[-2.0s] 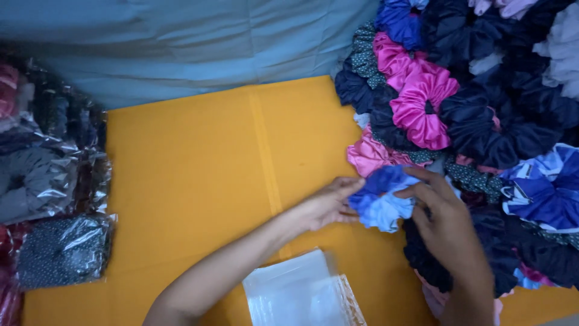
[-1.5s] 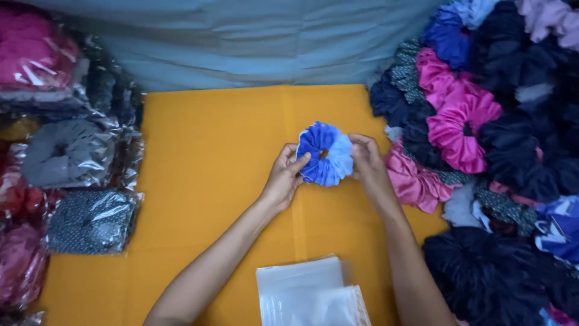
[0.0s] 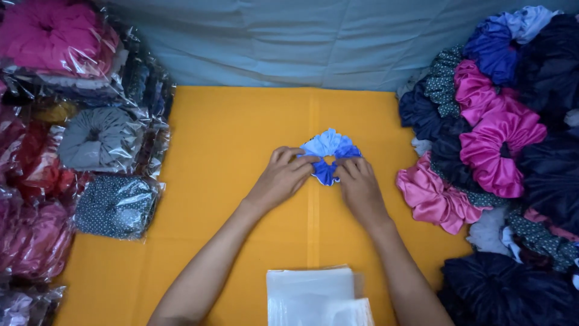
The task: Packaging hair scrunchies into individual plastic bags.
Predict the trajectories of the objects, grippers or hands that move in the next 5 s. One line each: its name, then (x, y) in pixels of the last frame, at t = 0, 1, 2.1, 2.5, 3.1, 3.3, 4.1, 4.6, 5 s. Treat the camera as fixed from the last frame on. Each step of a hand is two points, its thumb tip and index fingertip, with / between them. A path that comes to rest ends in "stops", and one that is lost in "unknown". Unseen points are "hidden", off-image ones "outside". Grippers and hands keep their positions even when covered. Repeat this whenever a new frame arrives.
left hand: (310, 173)/(309, 173) (314, 183)/(317, 177) (313, 180)/(314, 176) (318, 184)/(313, 179) (316, 181)/(312, 181) stops
right hand: (340, 180)/(335, 177) (325, 184)/(321, 176) (318, 190)/(319, 179) (332, 183)/(327, 176) (332, 183)/(327, 181) (325, 186)/(318, 177) (334, 181)/(332, 178) (336, 182)/(331, 177) (320, 190)/(319, 175)

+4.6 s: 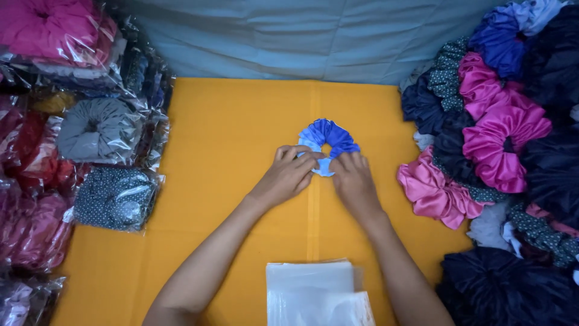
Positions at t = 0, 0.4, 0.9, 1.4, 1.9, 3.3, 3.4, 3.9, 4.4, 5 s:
right hand: (336, 175)/(332, 171) (320, 183)/(319, 168) (325, 179)/(326, 173) (330, 175)/(326, 172) (338, 173)/(333, 171) (326, 180)/(321, 171) (332, 177)/(328, 174) (326, 180)/(319, 169) (323, 180)/(320, 170) (317, 181)/(317, 168)

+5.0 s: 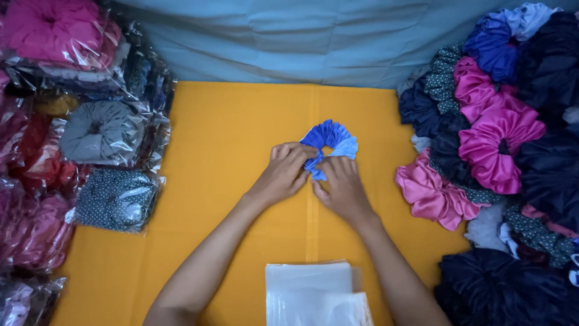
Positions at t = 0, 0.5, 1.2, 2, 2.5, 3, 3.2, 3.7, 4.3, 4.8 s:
two-tone blue scrunchie: (327, 149) (327, 147) (328, 148) (330, 147) (328, 147) (330, 152) (330, 155) (334, 169) stops
clear plastic bag: hidden hidden hidden hidden hidden hidden hidden (318, 292) (323, 288) (320, 245)
left hand: (308, 172)/(315, 160) (310, 170)/(311, 164) (306, 172)/(313, 163) (307, 168)/(307, 165) (310, 171)/(310, 168) (311, 179)/(313, 178) (314, 253)/(305, 238) (307, 262)/(313, 261) (316, 252)/(317, 252) (303, 219)/(307, 213)
right hand: (317, 181)/(316, 168) (329, 174)/(326, 173) (318, 178)/(317, 166) (331, 174)/(329, 171) (325, 177)/(322, 169) (326, 169)/(317, 153) (326, 168)/(318, 153) (336, 170)/(325, 154) (340, 174)/(321, 159) (337, 169)/(324, 158)

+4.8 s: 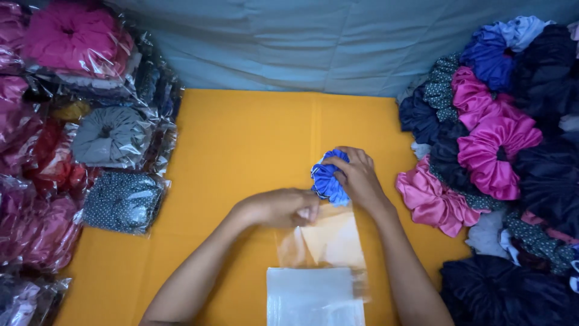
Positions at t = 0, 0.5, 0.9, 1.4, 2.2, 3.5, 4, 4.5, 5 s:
two-tone blue scrunchie: (335, 176) (367, 161) (362, 176) (355, 179) (334, 190) (327, 162) (329, 154) (330, 151) (325, 152)
clear plastic bag: (321, 249) (312, 185) (319, 160) (315, 159) (316, 144) (325, 138) (321, 145) stops
left hand: (304, 224)/(309, 218) (296, 161)/(308, 160) (308, 147)/(316, 144) (318, 184)/(315, 179) (310, 179)/(326, 163) (299, 167)/(302, 141) (309, 175)/(308, 154) (304, 173)/(308, 145) (303, 175)/(303, 144)
right hand: (337, 176)/(325, 164) (374, 157)/(372, 139) (361, 170)/(361, 154) (355, 174)/(354, 157) (334, 185)/(323, 172) (331, 157)/(347, 137) (333, 147)/(352, 137) (328, 168)/(322, 153) (317, 168)/(315, 144)

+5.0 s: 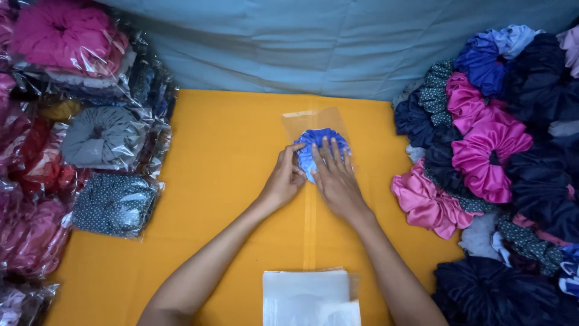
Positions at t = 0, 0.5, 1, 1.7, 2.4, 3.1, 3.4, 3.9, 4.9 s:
two-tone blue scrunchie: (323, 155) (330, 151) (330, 154) (329, 148) stops
clear plastic bag: (319, 147) (329, 153) (329, 154) (329, 154) (328, 153) (329, 149) (331, 153) stops
left hand: (301, 178)/(301, 146) (305, 184)/(312, 153) (315, 209)/(319, 194) (309, 212)/(315, 193) (320, 214)/(316, 196) (340, 134)/(346, 129) (336, 142)/(345, 134) (337, 158)/(351, 148) (336, 165)/(351, 150)
right hand: (315, 171)/(313, 146) (324, 167)/(325, 145) (322, 173)/(324, 156) (319, 165)/(319, 134) (318, 160)/(315, 130) (311, 159)/(321, 137) (316, 173)/(319, 156) (315, 187)/(322, 167) (366, 171)/(367, 161)

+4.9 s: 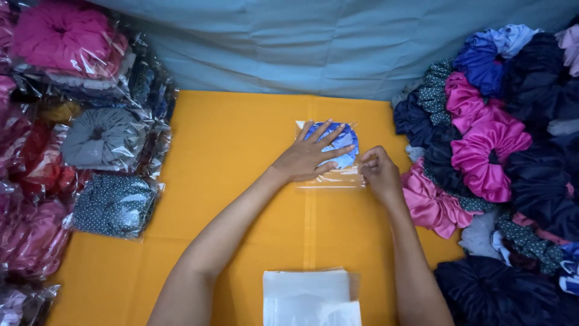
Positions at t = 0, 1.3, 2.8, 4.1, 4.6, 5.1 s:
two-tone blue scrunchie: (331, 146) (331, 147) (331, 149) (326, 167) stops
clear plastic bag: (329, 154) (329, 148) (330, 149) (326, 167) stops
left hand: (335, 164)/(349, 150) (334, 166)/(348, 150) (307, 167)/(310, 160) (303, 151)/(296, 147) (306, 151)/(291, 133) (326, 167)/(317, 142)
right hand: (365, 171)/(366, 161) (355, 169)/(355, 164) (359, 167)/(353, 157) (356, 150)/(356, 155) stops

